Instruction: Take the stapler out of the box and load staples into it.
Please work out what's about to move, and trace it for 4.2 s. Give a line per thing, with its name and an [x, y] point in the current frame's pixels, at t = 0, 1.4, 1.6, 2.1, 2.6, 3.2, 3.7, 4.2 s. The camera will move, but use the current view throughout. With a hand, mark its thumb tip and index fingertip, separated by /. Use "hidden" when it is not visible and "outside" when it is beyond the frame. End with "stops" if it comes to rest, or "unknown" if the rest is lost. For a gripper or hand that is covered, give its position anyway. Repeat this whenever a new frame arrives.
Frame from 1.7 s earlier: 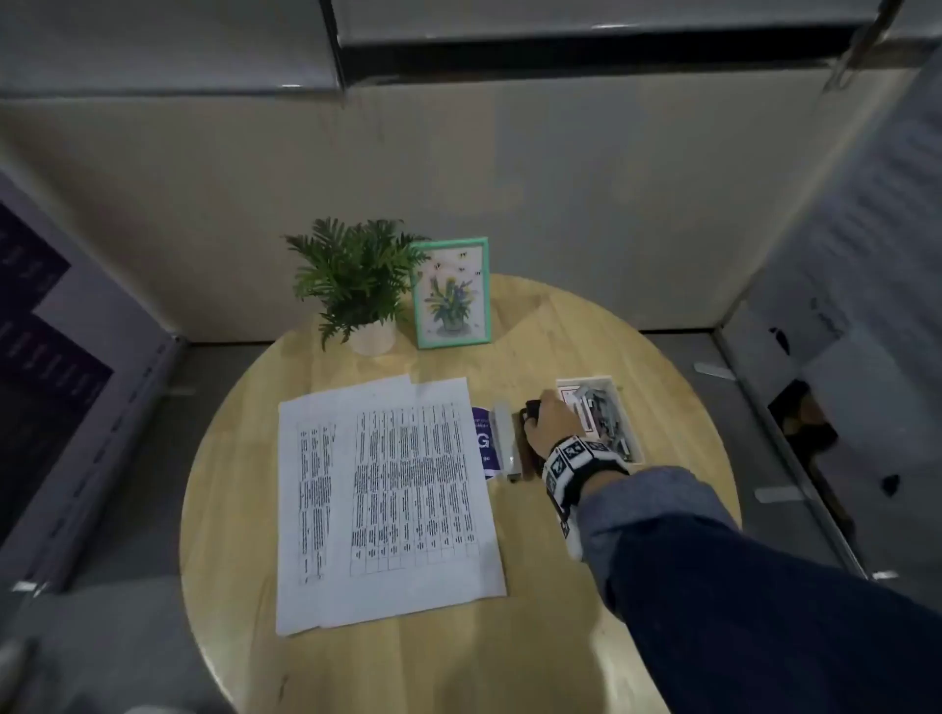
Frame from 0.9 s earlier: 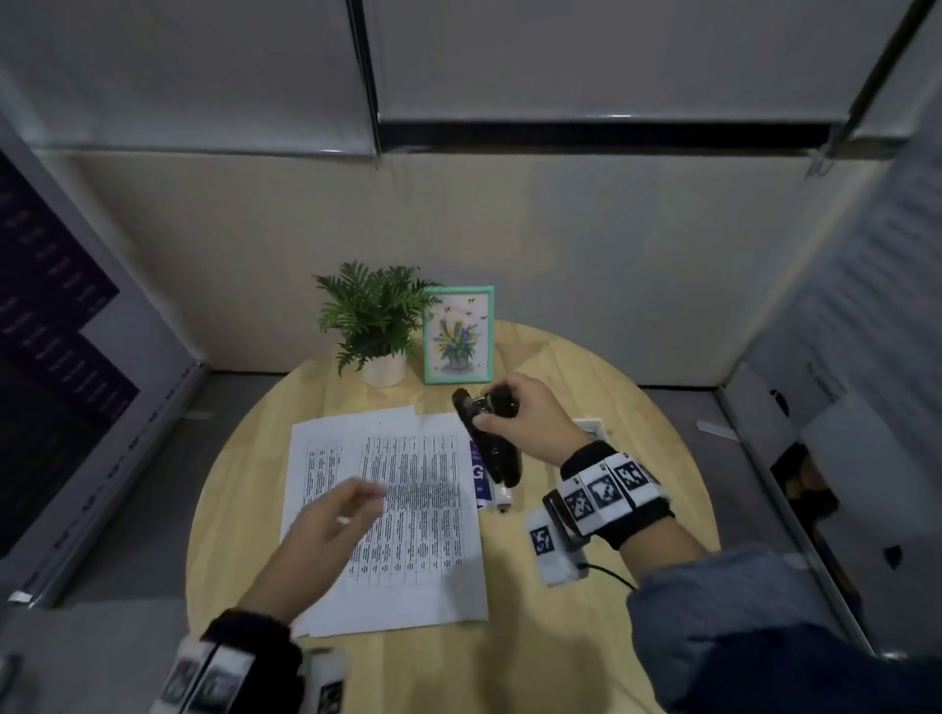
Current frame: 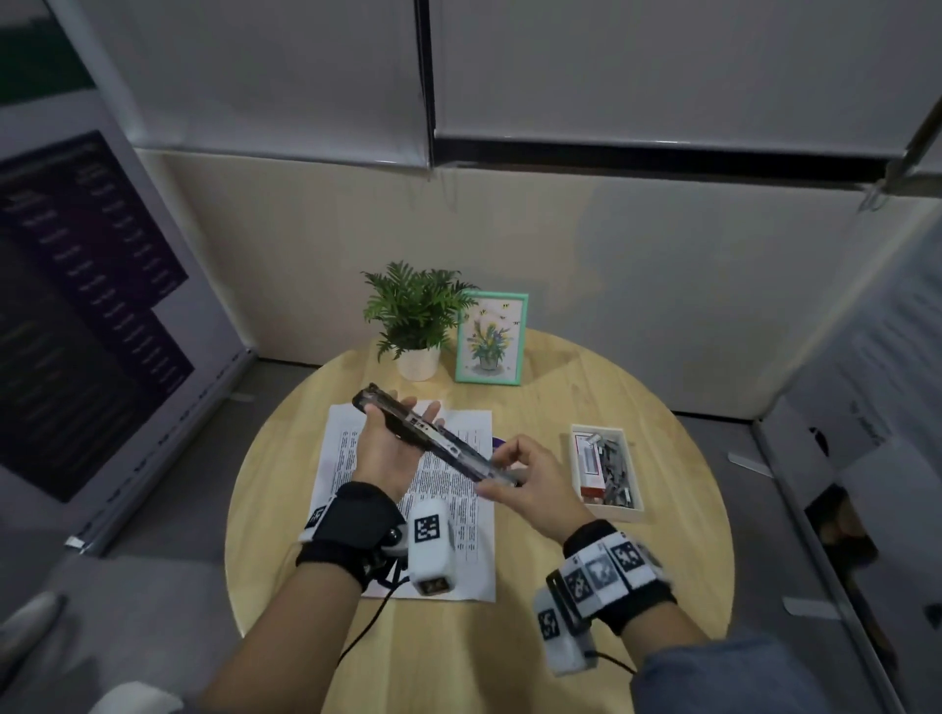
black stapler: [436, 439] [500, 454] [507, 456] [514, 455] [483, 470] [478, 475] [483, 479] [488, 486]
strip of staples: hidden hidden hidden [546, 427] [509, 446] [499, 458] [503, 406] [505, 409]
left hand: [370, 400]/[403, 396] [500, 414]/[507, 424] [509, 417]/[516, 427] [544, 429]/[529, 424] [509, 445]/[497, 441] [500, 455]/[492, 449] [511, 461]/[500, 458] [517, 470]/[505, 465]
right hand: [476, 488]/[492, 464] [625, 453]/[624, 461] [622, 457]/[623, 461] [549, 429]/[543, 420] [513, 443]/[505, 444] [502, 454]/[504, 457] [508, 403]/[508, 405] [511, 408]/[511, 411]

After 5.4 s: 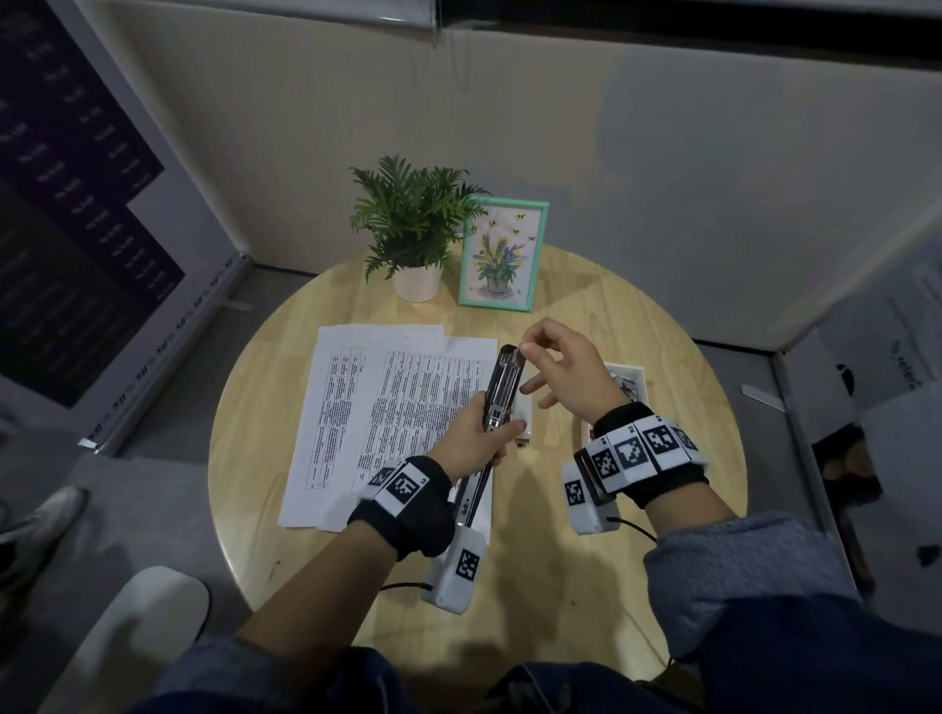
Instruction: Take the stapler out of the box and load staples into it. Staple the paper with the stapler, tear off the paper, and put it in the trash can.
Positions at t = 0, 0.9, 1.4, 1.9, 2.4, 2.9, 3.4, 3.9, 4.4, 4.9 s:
black stapler: [490, 431] [495, 437] [463, 404] [499, 405] [543, 425] [488, 419] [498, 386] [504, 399] [547, 395] [538, 404]
printed paper sheets: [417, 420] [417, 420] [417, 420] [417, 420] [417, 420] [425, 432] [413, 423] [430, 454] [442, 497] [444, 508]
left hand: [522, 420]/[510, 409] [530, 411]/[519, 416] [446, 375]/[470, 371] [488, 412]/[509, 405] [450, 407]/[454, 405] [373, 366]/[351, 357] [379, 351]/[386, 348] [466, 341]/[466, 311] [505, 364]/[511, 366] [516, 380]/[510, 381]
right hand: [524, 342]/[526, 352] [522, 361]/[527, 362] [467, 479]/[486, 423] [518, 362]/[498, 389] [571, 358]/[537, 387] [488, 352]/[490, 391] [505, 322]/[495, 370] [509, 328]/[495, 383] [552, 339]/[547, 393] [527, 341]/[521, 397]

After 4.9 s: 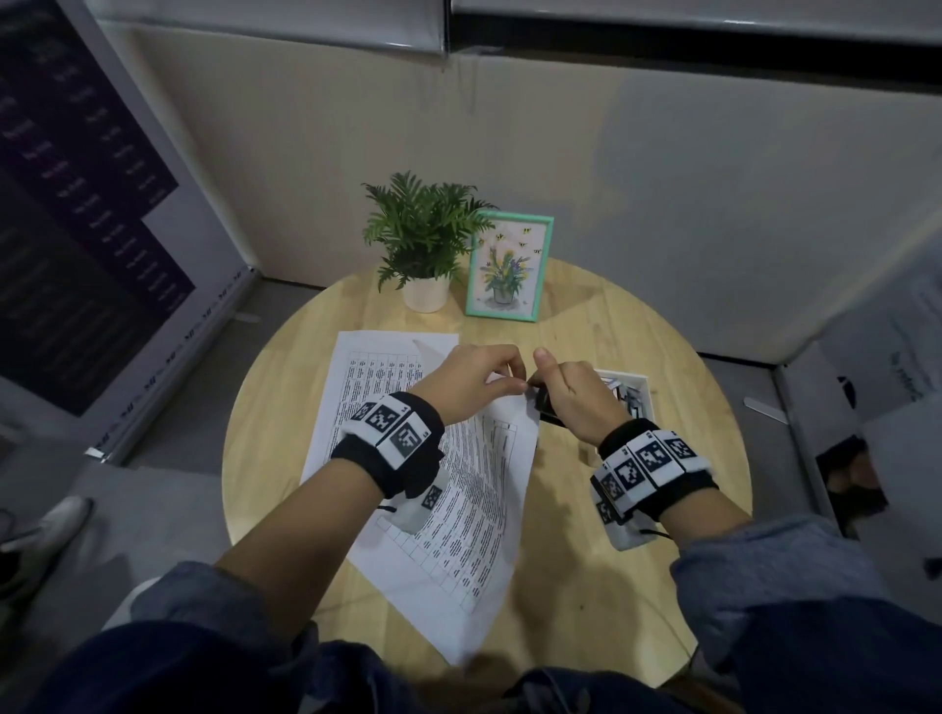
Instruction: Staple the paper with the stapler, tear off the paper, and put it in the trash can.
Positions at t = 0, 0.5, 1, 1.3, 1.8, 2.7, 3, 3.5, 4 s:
black stapler: [548, 406] [546, 402] [557, 415] [557, 420] [541, 414] [557, 428] [557, 428] hidden hidden
printed paper sheets: [456, 508] [465, 496] [459, 474] [416, 384] [392, 276] [439, 451] [492, 550] [546, 614] [557, 589]
left hand: [526, 384]/[519, 385] [528, 380]/[529, 381] [506, 380]/[520, 383] [460, 357]/[478, 357] [451, 344]/[467, 346] [474, 343]/[476, 329] [497, 368]/[491, 356] [487, 327]/[504, 333] [499, 323]/[514, 320]
right hand: [536, 346]/[530, 401] [540, 346]/[545, 407] [547, 349]/[540, 407] [555, 358]/[567, 389] [546, 363]/[558, 386] [488, 371]/[479, 372] [488, 342]/[481, 342] [504, 284]/[501, 307] [497, 305]/[497, 305]

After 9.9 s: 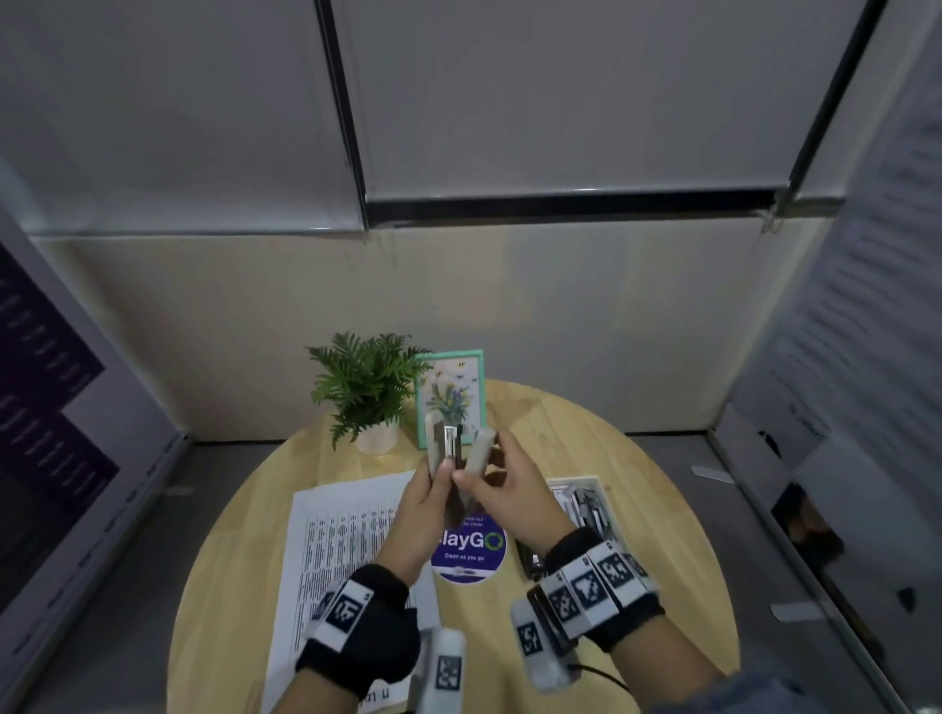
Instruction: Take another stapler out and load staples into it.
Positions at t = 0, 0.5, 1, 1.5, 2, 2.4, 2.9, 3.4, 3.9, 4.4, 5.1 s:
light grey stapler: [459, 462] [433, 478] [420, 469] [444, 507] [456, 517] [467, 523] [466, 528] [457, 547] [460, 561] stops
strip of staples: hidden hidden hidden hidden hidden hidden hidden [483, 460] [465, 476] stops
left hand: [451, 456]/[468, 445] [408, 440]/[450, 451] [407, 419]/[442, 439] [430, 443]/[455, 453] [444, 459]/[469, 469] [456, 466]/[477, 478] [453, 472]/[478, 484] [442, 488]/[469, 498] [449, 499]/[471, 512] [452, 501]/[475, 513] [454, 502]/[477, 517]
right hand: [454, 465]/[465, 439] [432, 520]/[445, 500] [463, 590]/[437, 545] [608, 504]/[609, 510] [602, 503]/[601, 505] [603, 505]/[601, 509] [601, 480]/[597, 484] [486, 468]/[488, 453] [476, 470]/[462, 465] stops

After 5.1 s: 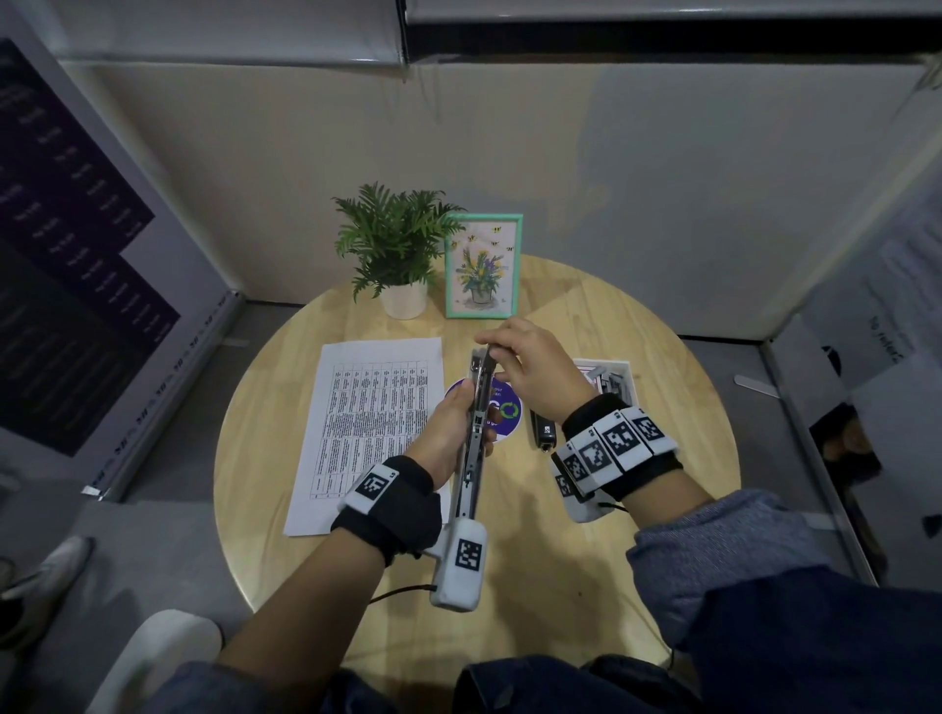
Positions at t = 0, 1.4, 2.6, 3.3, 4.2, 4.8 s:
strip of staples: [486, 352] [480, 364] [474, 362] [473, 369] [475, 380] hidden
right hand: [495, 350]/[474, 339] [490, 357]/[467, 349] [483, 366]/[475, 348] [482, 364]/[470, 355] [478, 374]/[467, 367] [488, 351]/[496, 349]

